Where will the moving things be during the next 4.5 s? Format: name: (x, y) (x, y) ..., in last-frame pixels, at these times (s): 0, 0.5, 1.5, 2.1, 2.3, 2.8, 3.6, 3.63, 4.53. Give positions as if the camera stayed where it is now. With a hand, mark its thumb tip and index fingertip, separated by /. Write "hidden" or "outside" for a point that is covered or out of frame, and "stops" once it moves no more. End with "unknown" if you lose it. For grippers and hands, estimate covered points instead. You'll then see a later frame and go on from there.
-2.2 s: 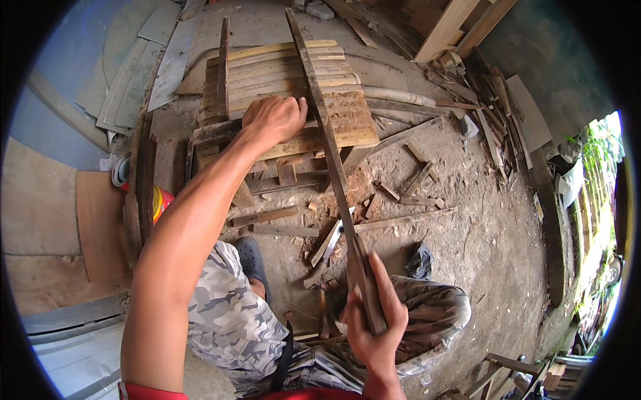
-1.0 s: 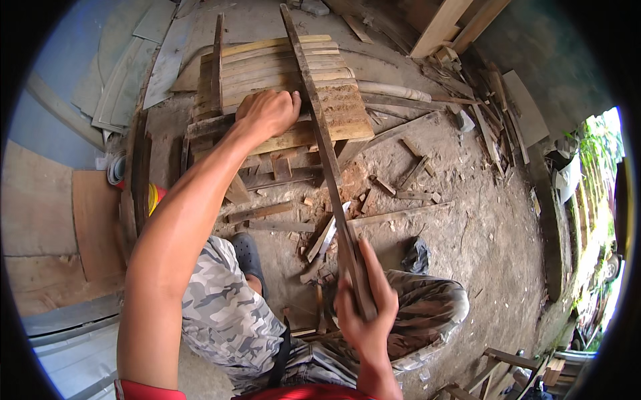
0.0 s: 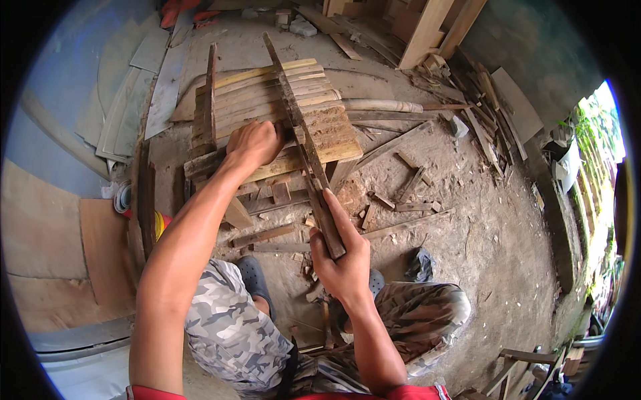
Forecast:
hand saw with wooden handle: (309, 172) (311, 169) (315, 172) (306, 183) (305, 185) (319, 220) (300, 176) (299, 174) (315, 237)
left hand: (267, 128)/(260, 143) (266, 126)/(256, 143) (293, 141)/(273, 143) (274, 136)/(258, 157) (273, 136)/(260, 157) (274, 137)/(264, 154) (267, 128)/(261, 142) (263, 130)/(258, 141) (275, 128)/(256, 156)
right hand: (318, 236)/(328, 195) (318, 229)/(328, 188) (325, 244)/(331, 212) (308, 244)/(324, 207) (310, 241)/(327, 206) (331, 279)/(342, 238) (317, 237)/(325, 196) (311, 224)/(319, 184) (325, 304)/(337, 263)

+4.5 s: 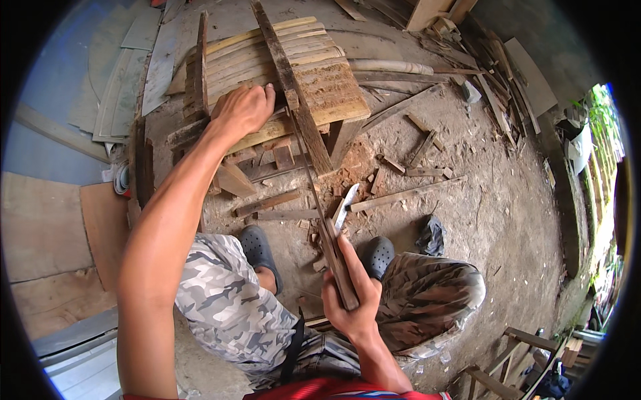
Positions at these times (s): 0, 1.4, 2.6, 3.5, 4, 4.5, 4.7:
hand saw with wooden handle: (319, 205) (305, 133) (319, 166) (308, 159) (326, 195) (330, 212) (295, 119)
left hand: (272, 88)/(253, 119) (271, 91)/(257, 108) (278, 83)/(265, 116) (269, 90)/(247, 113) (266, 84)/(245, 110) (268, 85)/(251, 116) (258, 87)/(250, 113)
right hand: (331, 280)/(343, 235) (309, 186)/(325, 140) (325, 227)/(344, 176) (313, 226)/(330, 169) (334, 272)/(350, 214) (345, 292)/(358, 239) (310, 192)/(324, 143)

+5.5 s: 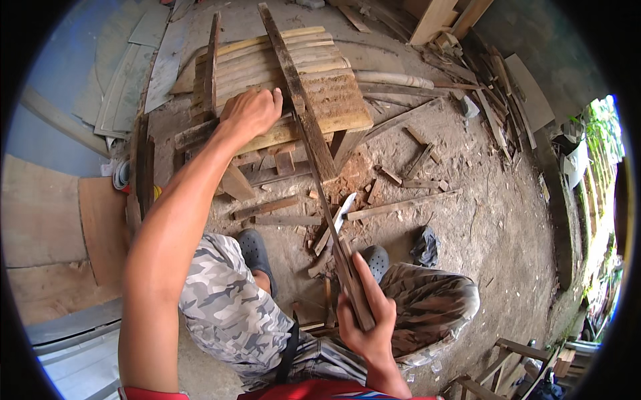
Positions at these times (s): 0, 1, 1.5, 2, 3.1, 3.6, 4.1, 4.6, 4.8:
hand saw with wooden handle: (330, 222) (309, 159) (362, 276) (357, 243) (337, 233) (311, 154) (302, 131) (323, 178) (299, 125)
left hand: (279, 91)/(264, 124) (268, 95)/(250, 112) (278, 92)/(270, 96) (291, 110)/(290, 106) (280, 92)/(262, 126) (270, 101)/(265, 116) (264, 94)/(257, 114) (277, 90)/(264, 114) (268, 88)/(256, 105)
right hand: (345, 300)/(358, 252) (310, 233)/(327, 180) (364, 346)/(389, 308) (358, 327)/(382, 290) (353, 315)/(370, 277) (321, 207)/(335, 164) (312, 185)/(326, 139) (338, 242)/(349, 196) (304, 176)/(321, 132)

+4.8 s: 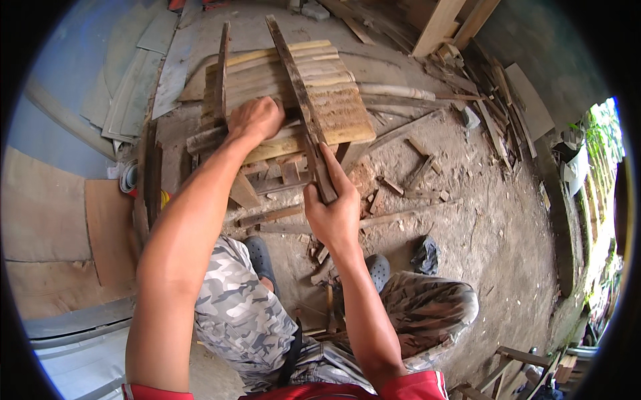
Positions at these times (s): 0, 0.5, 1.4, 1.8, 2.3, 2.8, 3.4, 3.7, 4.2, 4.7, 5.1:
hand saw with wooden handle: (307, 138) (305, 132) (332, 220) (319, 149) (364, 282) (353, 260) (343, 232) (335, 203) (344, 220) (335, 196) (309, 128)
left hand: (277, 99)/(265, 116) (273, 99)/(262, 117) (273, 98)/(261, 116) (275, 95)/(260, 114) (282, 96)/(261, 110) (287, 126)/(276, 101) (284, 129)/(262, 119) (283, 128)/(263, 121) (285, 128)/(266, 122) (285, 127)/(273, 118) (284, 123)/(271, 114)
right hand: (312, 186)/(328, 145) (312, 183)/(322, 143) (346, 292)/(355, 246) (325, 212)/(336, 164) (370, 348)/(391, 310) (357, 330)/(378, 291) (355, 309)/(371, 264) (347, 271)/(362, 223) (357, 290)/(368, 246) (344, 258)/(356, 208) (325, 184)/(333, 146)

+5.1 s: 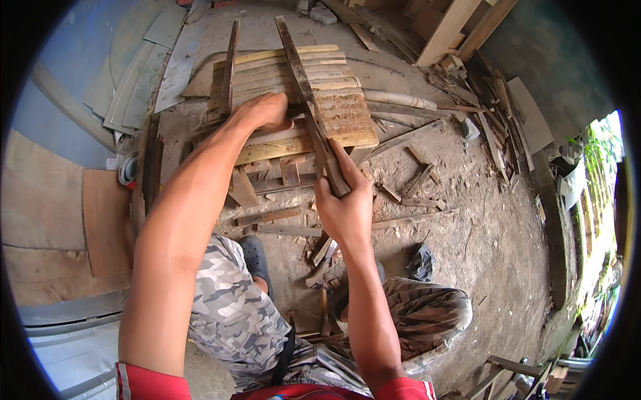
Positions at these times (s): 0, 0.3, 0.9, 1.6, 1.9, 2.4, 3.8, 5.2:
hand saw with wooden handle: (314, 130) (342, 214) (339, 222) (345, 230) (318, 140) (327, 159) (348, 210) (332, 218)
short dark wooden batten: (218, 127) (222, 129) (230, 130) (229, 130) (229, 129) (234, 129) (227, 127) (233, 129)
left hand: (287, 124)/(274, 115) (286, 128)/(276, 123) (281, 131)/(273, 131) (283, 125)/(274, 127) (283, 124)/(278, 117) (288, 102)/(280, 117) (280, 117)/(275, 118) (277, 121)/(277, 127)
right hand: (327, 187)/(337, 150) (356, 282)/(365, 236) (348, 286)/(359, 238) (353, 293)/(368, 247) (324, 178)/(333, 147) (337, 207)/(348, 165) (366, 282)/(375, 231) (339, 279)/(355, 234)

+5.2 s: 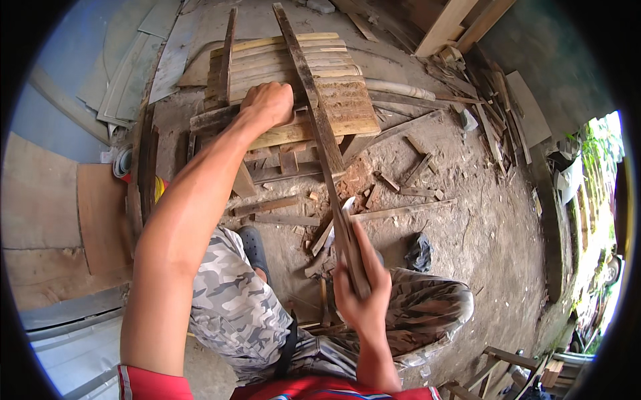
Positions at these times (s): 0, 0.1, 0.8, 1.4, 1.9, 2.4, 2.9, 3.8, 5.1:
hand saw with wooden handle: (335, 202) (340, 217) (336, 212) (340, 210) (404, 230) (415, 165) (390, 156) (406, 188) (415, 175)
short dark wooden batten: (229, 115) (231, 117) (224, 116) (226, 113) (267, 97) (309, 178) (298, 178) (267, 222) (285, 144)
left hand: (275, 106)/(275, 112) (277, 102)/(274, 109) (273, 103)/(274, 110) (273, 102)/(270, 104) (319, 107)/(295, 92) (349, 172)/(331, 155) (316, 182)/(299, 155) (236, 143)/(281, 181) (211, 132)/(239, 123)
right hand: (343, 265)/(359, 218) (345, 278)/(361, 232) (347, 284)/(364, 237) (342, 279)/(361, 231) (397, 317)/(423, 285) (410, 250)/(432, 219) (392, 240)/(408, 212) (396, 233)/(410, 211) (387, 228)/(405, 206)

